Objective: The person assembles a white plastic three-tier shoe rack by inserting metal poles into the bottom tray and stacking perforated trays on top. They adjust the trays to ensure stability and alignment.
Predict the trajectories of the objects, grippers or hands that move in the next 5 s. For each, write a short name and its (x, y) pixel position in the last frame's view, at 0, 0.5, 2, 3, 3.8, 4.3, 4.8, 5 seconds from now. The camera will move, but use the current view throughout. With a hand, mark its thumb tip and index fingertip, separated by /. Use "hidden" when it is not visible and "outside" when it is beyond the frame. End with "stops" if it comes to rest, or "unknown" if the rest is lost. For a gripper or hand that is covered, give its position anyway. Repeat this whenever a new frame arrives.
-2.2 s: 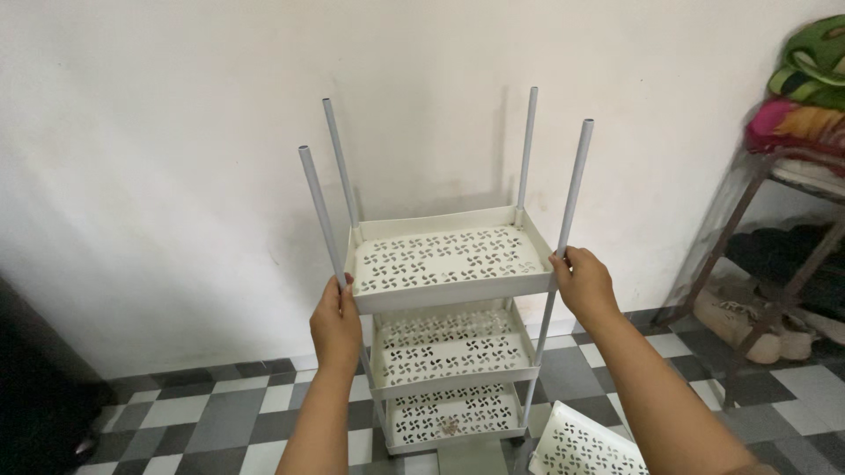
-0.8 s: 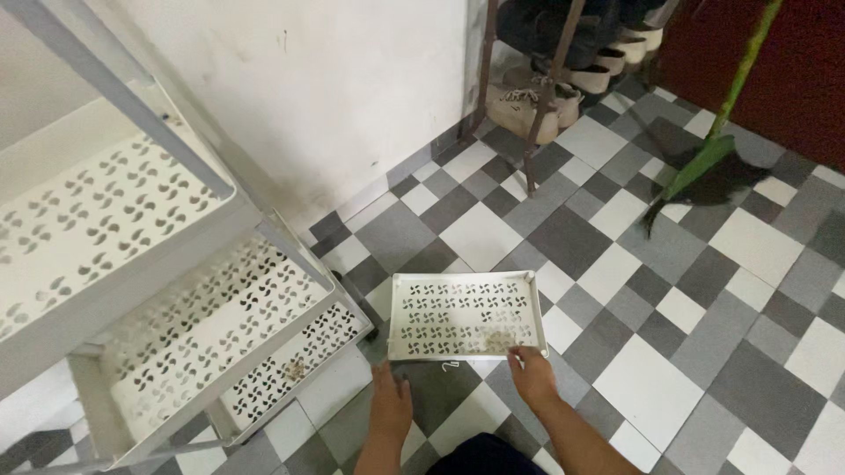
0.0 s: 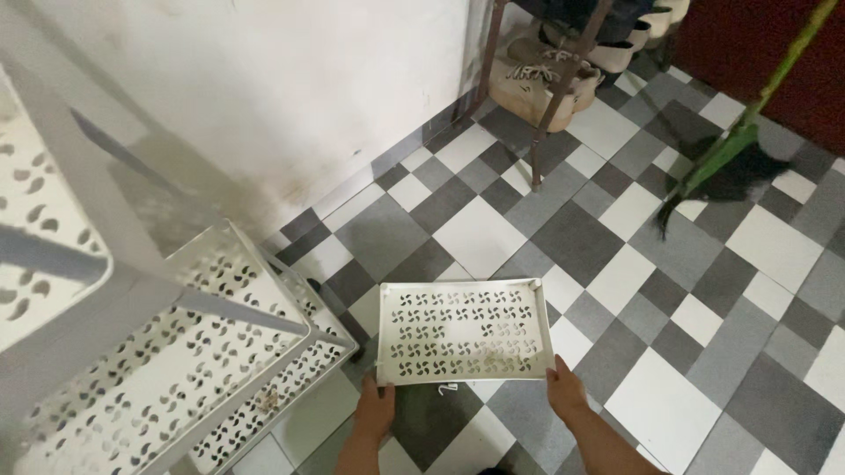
white perforated plastic tray: (463, 331) (467, 331) (498, 346) (482, 347) (481, 314) (473, 315) (461, 310) (466, 311)
small white plastic hook: hidden hidden (435, 313) (509, 294) (597, 278) stops
left hand: (392, 381)/(377, 374) (385, 380)/(380, 365) (414, 395)/(402, 379) (376, 397)/(373, 380) (365, 387)/(363, 371) (367, 383)/(364, 369) (359, 380)/(358, 367) (361, 379)/(359, 367)
right hand: (546, 366)/(555, 349) (558, 358)/(558, 353) (434, 309)/(445, 308) (506, 291)/(513, 294) (629, 309)/(625, 307) (456, 412)/(447, 394) (461, 406)/(452, 393) (461, 412)/(444, 399)

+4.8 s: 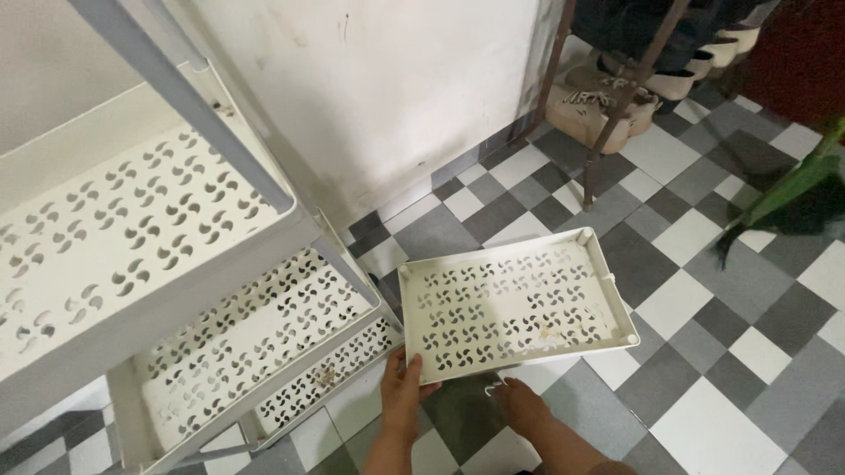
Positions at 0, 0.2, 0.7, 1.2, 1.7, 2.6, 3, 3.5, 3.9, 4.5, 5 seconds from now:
white perforated plastic tray: (512, 306) (517, 307) (517, 303) (523, 302) (546, 301) (554, 310) (561, 316) (580, 290) (671, 184) outside hidden
small white plastic hook: (495, 388) (495, 387) (566, 371) (652, 352) (702, 300) (765, 300) (740, 330) (768, 320) outside outside hidden
left hand: (416, 356)/(414, 346) (418, 356)/(415, 346) (417, 355)/(414, 345) (419, 352)/(416, 342) (437, 356)/(432, 343) (427, 371)/(425, 354) (426, 373)/(426, 357) (445, 335)/(442, 327) (486, 241)/(469, 212) unknown
right hand: (502, 402)/(493, 389) (501, 408)/(485, 394) (495, 402)/(486, 388) (650, 358)/(656, 352) (686, 298)/(699, 291) (754, 290)/(746, 289) (731, 309)/(706, 311) (746, 323)/(733, 304) outside outside unknown

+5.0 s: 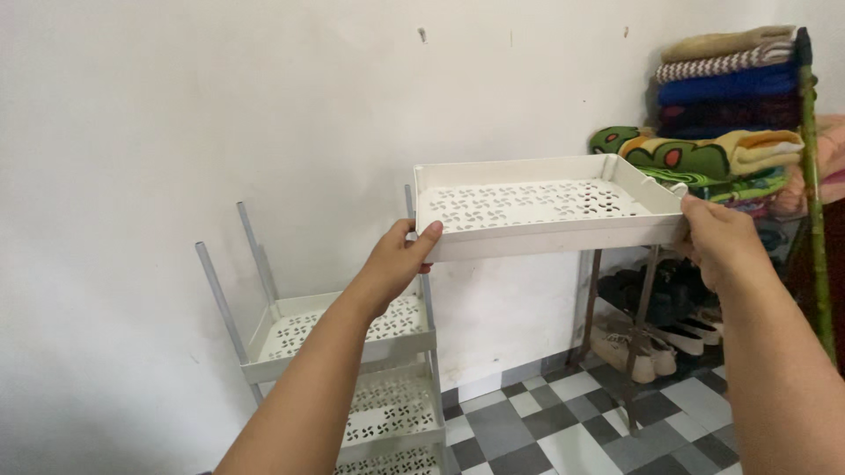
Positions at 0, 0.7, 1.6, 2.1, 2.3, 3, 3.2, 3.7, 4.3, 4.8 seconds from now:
white perforated plastic tray: (541, 207) (363, 166) (327, 227) (344, 225) (346, 225) (346, 232) stops
small white plastic hook: (680, 190) (490, 155) (441, 202) (452, 199) (453, 198) (452, 208) (455, 209) (456, 216) stops
left hand: (439, 225)/(420, 230) (233, 178)/(243, 189) (202, 244)/(216, 250) (238, 252)/(245, 253) (240, 254)/(247, 255) (236, 260)/(246, 261) (232, 263)/(243, 262) (238, 263)/(249, 262) (232, 262)/(244, 264) (225, 263)/(241, 266)
right hand: (689, 199)/(677, 208) (493, 160)/(486, 165) (441, 211)/(445, 211) (453, 208)/(455, 203) (454, 208)/(457, 203) (451, 216)/(458, 212) (454, 218)/(461, 214) (455, 224)/(463, 221) (453, 225)/(458, 224) (456, 227)/(461, 228)

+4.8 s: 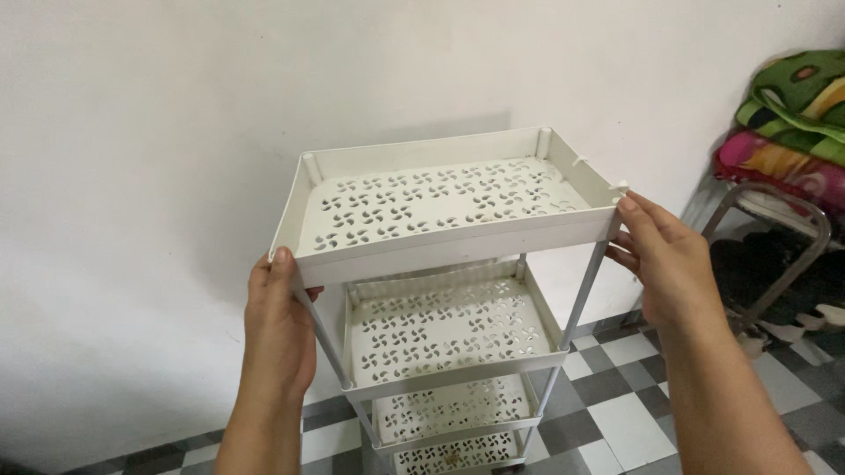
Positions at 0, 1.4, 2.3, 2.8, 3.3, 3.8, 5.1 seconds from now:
white tiered rack with gray poles: (453, 395) (438, 397) (437, 406) (446, 408) (446, 408) (448, 406) (440, 407)
small white plastic hook: (621, 187) hidden hidden (625, 270) (647, 288) (598, 165) (586, 161)
left hand: (278, 252)/(295, 246) (606, 244)/(602, 229) (600, 247)/(589, 240) (616, 269)/(610, 266) (657, 284)/(629, 271) (601, 262)/(573, 245) (595, 234)/(590, 228)
right hand: (628, 204)/(618, 199) (615, 192)/(608, 199) (616, 192)/(608, 197) (653, 227)/(638, 226) (655, 314)/(663, 287) (613, 179)/(611, 166) (605, 198)/(598, 183)

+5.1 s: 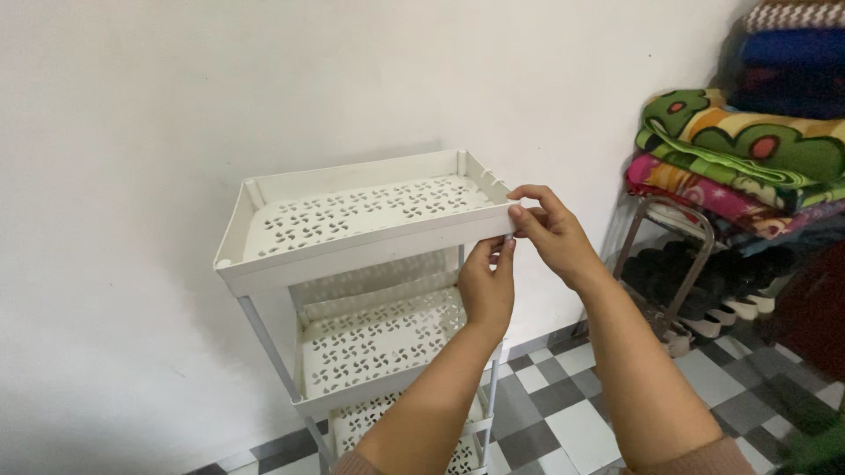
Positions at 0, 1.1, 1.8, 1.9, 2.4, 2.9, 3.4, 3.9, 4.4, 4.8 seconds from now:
white perforated plastic tray: (366, 219) (372, 208) (371, 210) (371, 210) (364, 206) (372, 208) (375, 211) (371, 216) (407, 212) (404, 222)
white tiered rack with gray poles: (383, 406) (379, 386) (378, 380) (375, 381) (394, 363) (385, 363) (380, 365) (380, 376) (398, 391) (420, 428)
left hand: (511, 242)/(508, 238) (514, 234)/(511, 230) (516, 234)/(513, 230) (514, 233)/(510, 229) (346, 232)/(332, 228) (247, 241)/(247, 239) (251, 242)/(255, 240) (226, 243)/(239, 240) (235, 220)/(259, 214) (442, 277)/(353, 246)
right hand: (515, 211)/(511, 199) (523, 204)/(516, 191) (518, 207)/(516, 196) (517, 207)/(517, 194) (512, 203)/(511, 198) (518, 200)/(518, 207) (520, 199)/(522, 208) (518, 213)/(516, 214) (543, 198)/(540, 170) (535, 213)/(534, 172)

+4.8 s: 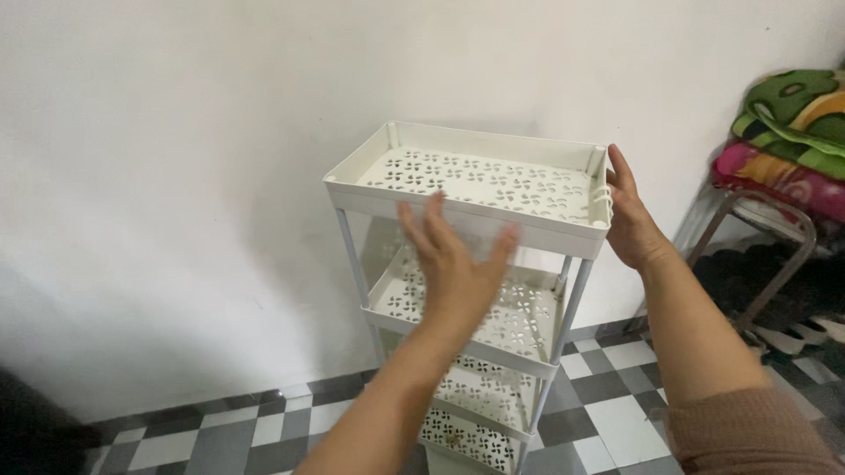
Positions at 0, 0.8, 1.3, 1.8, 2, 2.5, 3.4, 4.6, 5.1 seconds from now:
white perforated plastic tray: (478, 186) (482, 223) (437, 202) (423, 200) (422, 201) (437, 183) stops
white tiered rack with gray poles: (473, 372) (494, 438) (453, 426) (436, 377) (428, 370) (430, 352) (432, 346) (429, 341) (426, 318)
left hand: (512, 239)/(430, 202) (473, 328)/(437, 230) (396, 252)/(372, 201) (406, 249)/(389, 213) (397, 245)/(386, 217) (333, 177)/(328, 157) (362, 174)/(329, 149) (351, 167)/(316, 148) (350, 161)/(314, 144)
right hand: (611, 188)/(615, 148) (582, 266)/(622, 214) (526, 250)/(522, 215) (499, 243)/(482, 229) (493, 257)/(482, 244) (410, 267)/(396, 217) (529, 160)/(527, 154) (536, 167)/(546, 140) (508, 152)/(517, 128)

